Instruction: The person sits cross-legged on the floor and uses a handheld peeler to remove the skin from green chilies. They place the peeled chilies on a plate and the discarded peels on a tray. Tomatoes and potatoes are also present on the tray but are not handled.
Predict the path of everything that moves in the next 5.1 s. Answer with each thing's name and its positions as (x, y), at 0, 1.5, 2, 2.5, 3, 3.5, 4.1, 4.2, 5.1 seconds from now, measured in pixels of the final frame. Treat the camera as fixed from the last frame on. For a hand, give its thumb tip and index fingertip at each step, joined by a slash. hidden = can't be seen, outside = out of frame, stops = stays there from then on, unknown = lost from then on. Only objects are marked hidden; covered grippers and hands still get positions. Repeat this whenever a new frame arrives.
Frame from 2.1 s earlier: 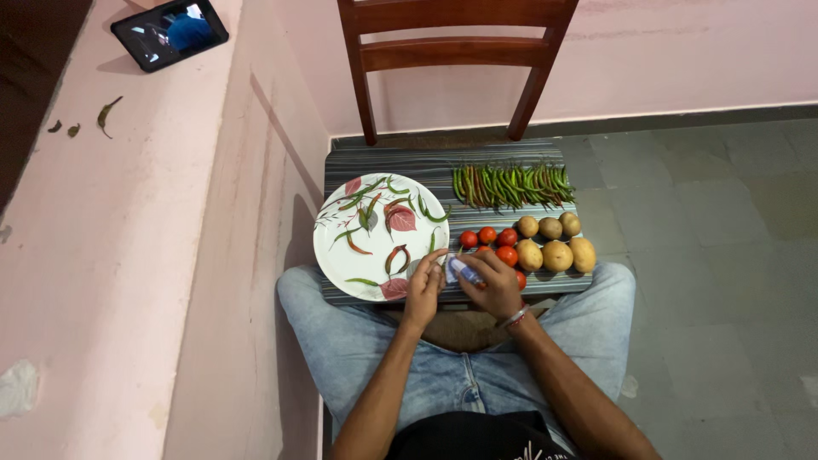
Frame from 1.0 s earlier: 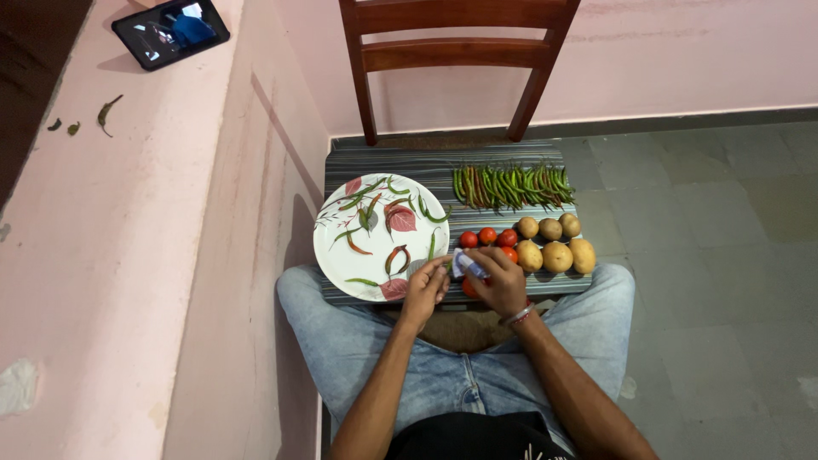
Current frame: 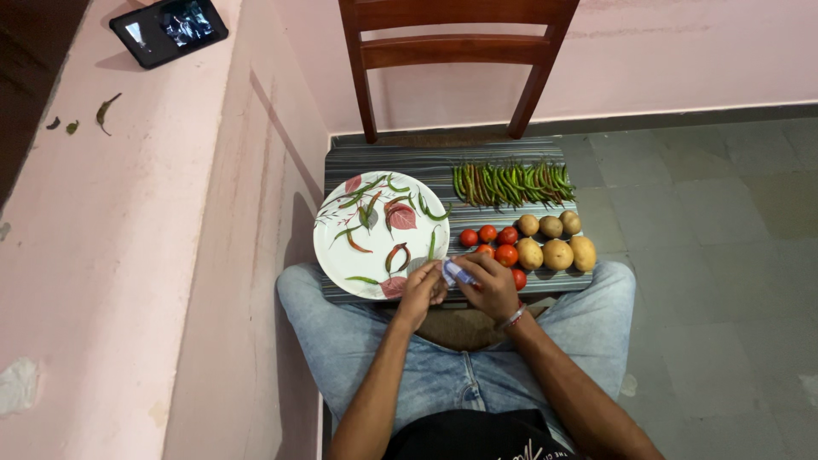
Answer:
blue and white checked cloth: (456, 272) (457, 270) (464, 257) (444, 255) (419, 248) (423, 247) (443, 258) (445, 260) (457, 265)
left hand: (438, 267)/(449, 268) (440, 270)/(451, 266) (451, 274)/(453, 249) (437, 265)/(440, 253) (408, 253)/(411, 251) (414, 256)/(413, 242) (431, 261)/(432, 260) (435, 263)/(436, 259) (378, 205)/(366, 198)
right hand: (457, 277)/(455, 258) (457, 274)/(456, 256) (463, 264)/(475, 243) (456, 273)/(455, 258) (502, 228)/(507, 226) (522, 173)/(524, 172) (504, 168)/(512, 171) (490, 181)/(497, 182) (452, 274)/(455, 259)

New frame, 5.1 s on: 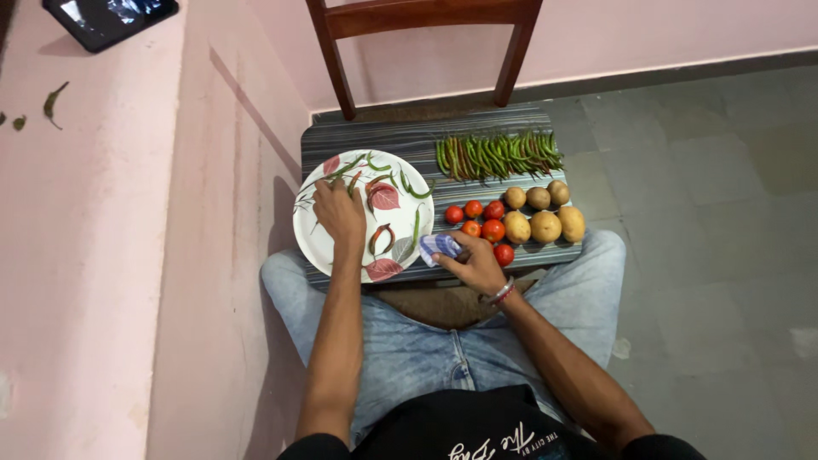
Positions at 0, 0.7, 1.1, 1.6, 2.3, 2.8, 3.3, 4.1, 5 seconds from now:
reddish-green chili: (353, 183) (423, 229) (439, 231) (443, 237) (441, 236) (434, 244) (437, 240) (443, 235) (428, 250)
left hand: (356, 190)/(344, 184) (419, 243)/(422, 236) (427, 250)/(437, 242) (424, 253)/(435, 249) (420, 251)/(431, 243) (425, 251)/(436, 241) (422, 252)/(433, 246) (424, 253)/(434, 248) (416, 246)/(433, 239)
right hand: (436, 258)/(438, 242) (442, 260)/(441, 237) (446, 259)/(442, 233) (439, 269)/(433, 242) (437, 268)/(434, 244) (453, 245)/(454, 223) (440, 264)/(431, 243) (442, 262)/(433, 240) (450, 251)/(444, 229)

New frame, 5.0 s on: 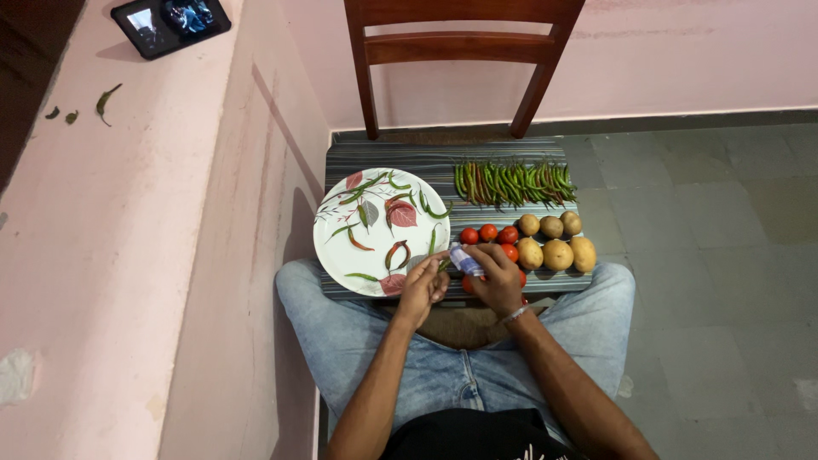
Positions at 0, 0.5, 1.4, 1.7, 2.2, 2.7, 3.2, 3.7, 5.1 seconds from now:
blue and white checked cloth: (464, 261) (458, 268) (471, 255) (454, 271) (465, 261) (469, 253) (460, 259) (446, 253) (434, 250)
reddish-green chili: (445, 264) (448, 265) (454, 266) (454, 265) (452, 264) (451, 262) (465, 266) (453, 262) (466, 169)
left hand: (434, 260)/(451, 254) (439, 263)/(450, 264) (444, 267)/(457, 268) (436, 264)/(447, 258) (451, 270)/(457, 270) (443, 266)/(453, 260) (456, 275)/(459, 266) (451, 269)/(451, 260) (426, 255)/(433, 250)
right hand: (469, 267)/(465, 245) (461, 274)/(457, 253) (475, 261)/(474, 239) (457, 277)/(454, 256) (468, 269)/(467, 247) (471, 260)/(474, 240) (457, 272)/(469, 241) (461, 268)/(460, 253) (465, 177)/(467, 175)

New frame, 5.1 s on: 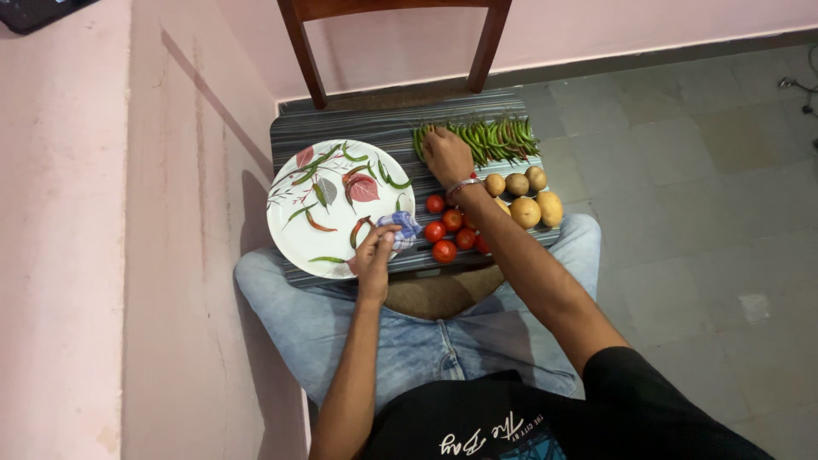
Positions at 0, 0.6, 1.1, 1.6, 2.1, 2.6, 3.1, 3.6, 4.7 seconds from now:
blue and white checked cloth: (400, 229) (403, 231) (402, 232) (403, 235) (403, 235) (404, 233) (449, 230) (444, 233) (432, 242)
reddish-green chili: (426, 138) (411, 152) (412, 153) (410, 150) (409, 148) (412, 155) stops
long green chili: (321, 158) (321, 158) (321, 158) (321, 158) (321, 158) (321, 158) (321, 158) (321, 165) (416, 229)
left hand: (391, 235)/(398, 228) (401, 238)/(391, 226) (400, 238)/(386, 218) (402, 240)/(389, 220) (402, 241)/(388, 220) (401, 239)/(388, 217) (364, 196)/(357, 182) (309, 168)/(308, 164) (412, 232)/(416, 226)
right hand: (425, 147)/(427, 145) (406, 198)/(409, 193) (420, 164)/(421, 156) (404, 151)/(404, 145) (410, 150)/(408, 133) (401, 182)/(401, 176) (449, 231)/(447, 217) (443, 235)/(440, 222) (431, 249)/(430, 230)

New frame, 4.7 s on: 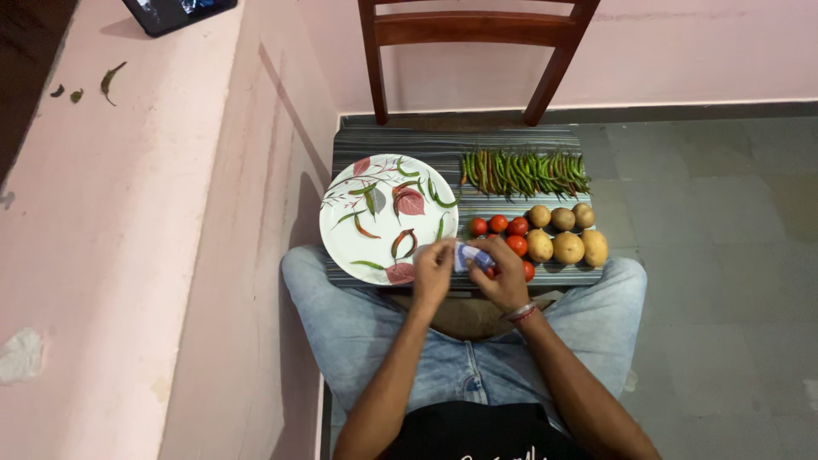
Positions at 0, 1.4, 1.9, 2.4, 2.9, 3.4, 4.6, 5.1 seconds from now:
blue and white checked cloth: (473, 257) (471, 256) (482, 250) (484, 248) (471, 255) (468, 257) (473, 255) (498, 239)
long green chili: (458, 243) (455, 259) (459, 253) (464, 256) hidden hidden (450, 272) (460, 256)
left hand: (452, 246)/(456, 241) (455, 261)/(465, 251) (451, 257)/(464, 245) (456, 262)/(464, 251) (452, 257)/(461, 251) (451, 257)/(462, 249) (448, 254)/(461, 241) (464, 265)/(468, 242)
right hand: (471, 263)/(472, 245) (470, 265)/(469, 242) (479, 257)/(480, 234) (482, 254)/(483, 232) (473, 263)/(472, 240) (469, 264)/(468, 241) (473, 262)/(475, 240) (492, 243)/(499, 224)

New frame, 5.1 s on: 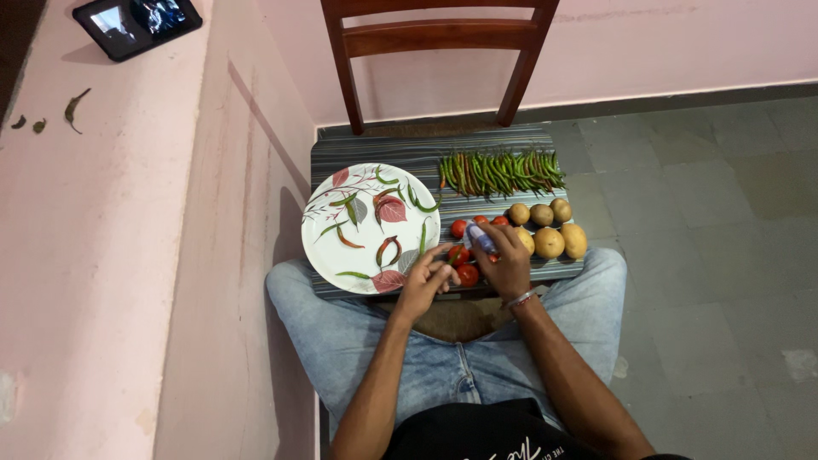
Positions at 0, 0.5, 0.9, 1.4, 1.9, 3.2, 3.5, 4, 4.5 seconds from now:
blue and white checked cloth: (479, 239) (449, 251) (444, 247) (423, 238) (438, 244) (411, 236) (412, 237) (427, 246) (459, 234)
long green chili: (444, 258) (451, 268) (447, 266) (442, 265) (448, 263) (489, 171) hidden hidden hidden
left hand: (449, 266)/(451, 244) (446, 267)/(445, 248) (443, 264)/(439, 244) (421, 249)/(415, 238) (436, 259)/(429, 243) (410, 249)/(399, 236) (410, 249)/(400, 237) (424, 253)/(414, 257) (383, 242)/(384, 235)
right hand: (474, 243)/(480, 224) (458, 264)/(463, 237) (457, 259)/(463, 251) (452, 269)/(450, 261) (451, 270)/(454, 260) (481, 179)/(484, 170) (480, 181)/(482, 176) (455, 190)/(455, 186) (453, 245)/(455, 226)

